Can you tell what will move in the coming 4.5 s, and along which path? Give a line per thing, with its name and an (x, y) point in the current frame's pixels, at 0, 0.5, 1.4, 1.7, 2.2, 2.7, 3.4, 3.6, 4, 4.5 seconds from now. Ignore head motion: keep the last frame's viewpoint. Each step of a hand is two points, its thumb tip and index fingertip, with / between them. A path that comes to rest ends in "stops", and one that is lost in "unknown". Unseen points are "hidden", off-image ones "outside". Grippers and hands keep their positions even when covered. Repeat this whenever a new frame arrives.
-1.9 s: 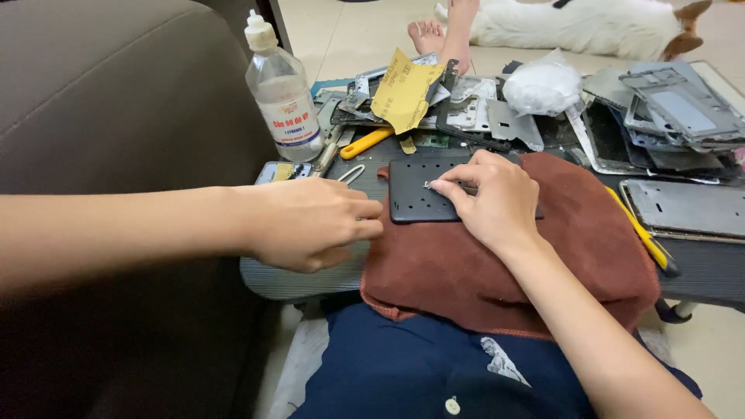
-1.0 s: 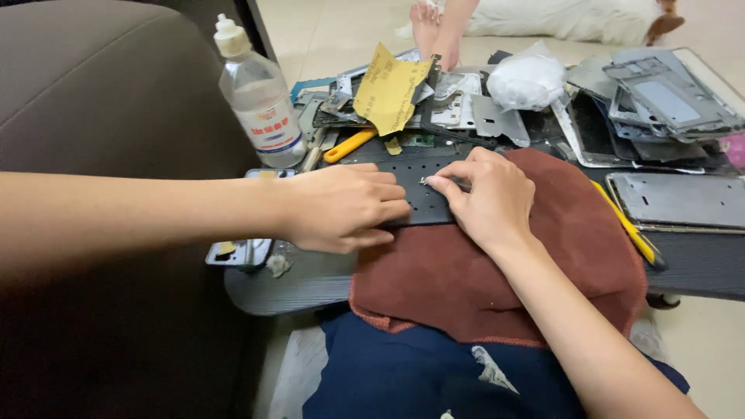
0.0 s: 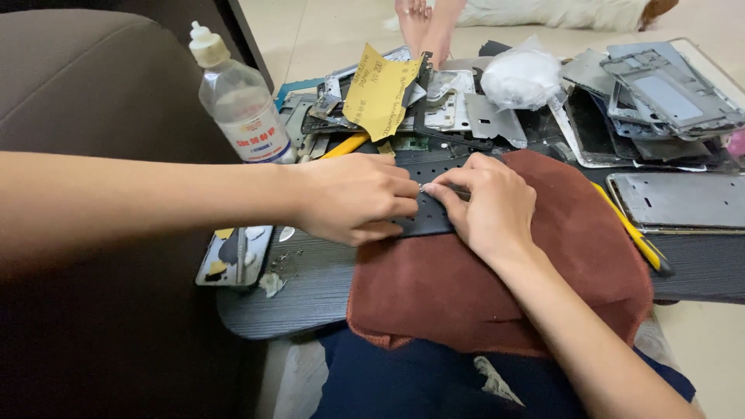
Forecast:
small thin metal tool: (436, 187) (427, 196) stops
left hand: (399, 228)/(397, 217) (367, 290)/(395, 245) (384, 273)/(405, 231) (390, 255)/(405, 236) (386, 256)/(405, 240) (382, 261)/(410, 241) (383, 252)/(411, 232) (367, 266)/(408, 239) (355, 271)/(387, 238) (382, 255)/(406, 222)
right hand: (440, 189)/(441, 192) (429, 193)/(432, 196) stops

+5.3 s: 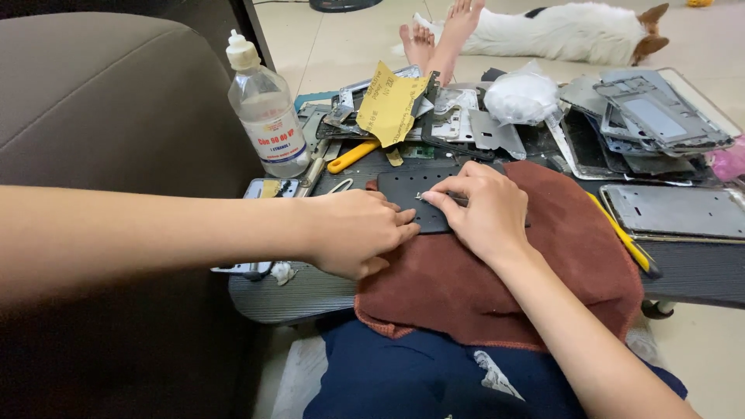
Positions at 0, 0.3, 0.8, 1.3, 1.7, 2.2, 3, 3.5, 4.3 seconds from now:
left hand: (377, 259)/(409, 225) (378, 259)/(409, 226) (361, 267)/(379, 225) (362, 273)/(390, 222) (372, 263)/(372, 235) (355, 273)/(346, 251) (377, 269)/(401, 224) (374, 265)/(380, 241) (368, 269)/(378, 241)

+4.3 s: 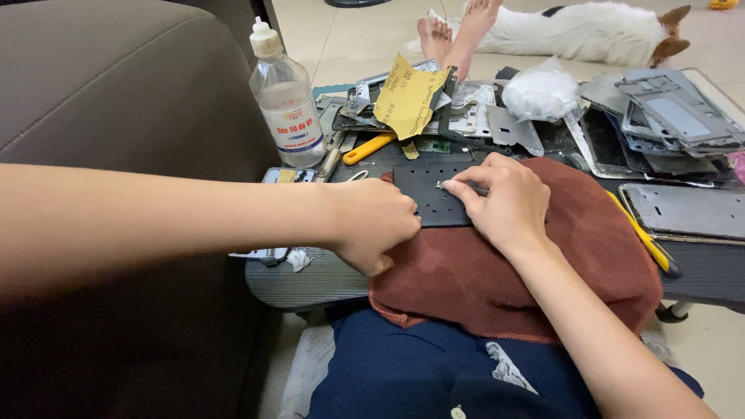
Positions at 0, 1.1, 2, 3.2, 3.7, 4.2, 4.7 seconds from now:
left hand: (382, 260)/(392, 234) (387, 267)/(389, 251) (351, 270)/(397, 224) (369, 269)/(391, 226) (405, 243)/(405, 213) (387, 259)/(403, 224) (370, 263)/(397, 216)

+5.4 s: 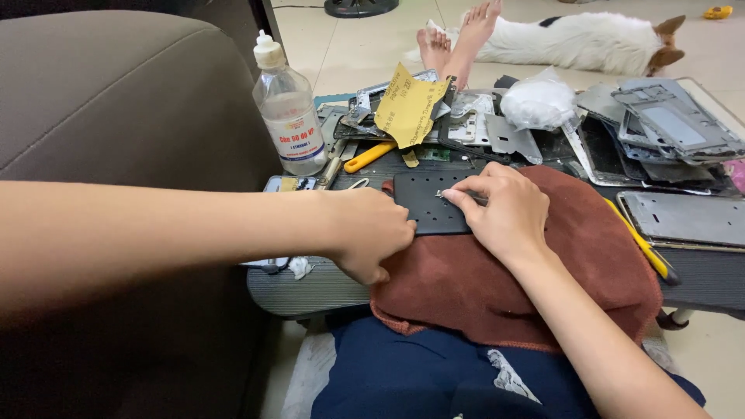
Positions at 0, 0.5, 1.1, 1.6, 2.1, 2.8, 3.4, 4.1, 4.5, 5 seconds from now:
left hand: (383, 274)/(391, 238) (377, 277)/(387, 247) (358, 274)/(399, 222) (361, 271)/(398, 222) (375, 274)/(401, 233) (367, 271)/(391, 228) (359, 284)/(385, 234) (369, 275)/(400, 227) (361, 290)/(387, 234) (374, 266)/(399, 220)

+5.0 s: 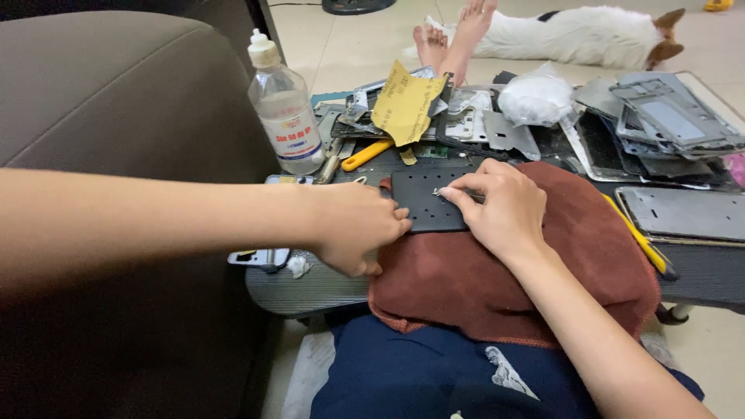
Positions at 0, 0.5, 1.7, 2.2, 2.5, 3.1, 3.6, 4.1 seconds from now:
left hand: (374, 263)/(398, 218) (371, 264)/(391, 219) (372, 266)/(394, 218) (349, 279)/(352, 231) (370, 263)/(384, 222) (373, 264)/(386, 220) (368, 264)/(385, 222) (357, 280)/(365, 243)

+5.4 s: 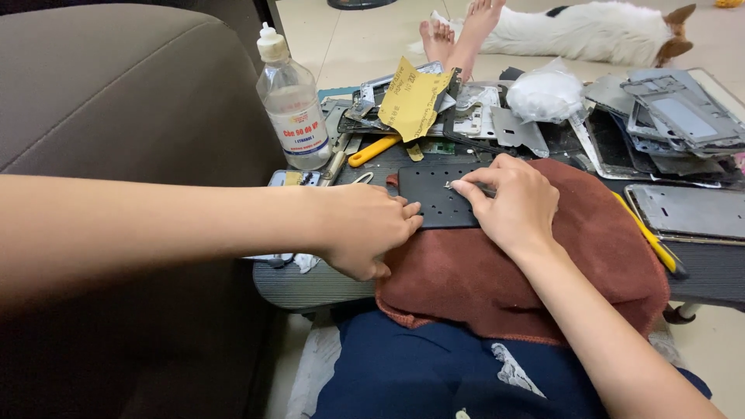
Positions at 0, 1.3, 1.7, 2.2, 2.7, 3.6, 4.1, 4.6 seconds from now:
left hand: (381, 268)/(413, 215) (382, 247)/(404, 212) (385, 260)/(398, 217) (393, 261)/(414, 216) (393, 266)/(406, 231) (390, 266)/(412, 223) (392, 263)/(407, 217) (391, 269)/(409, 220)

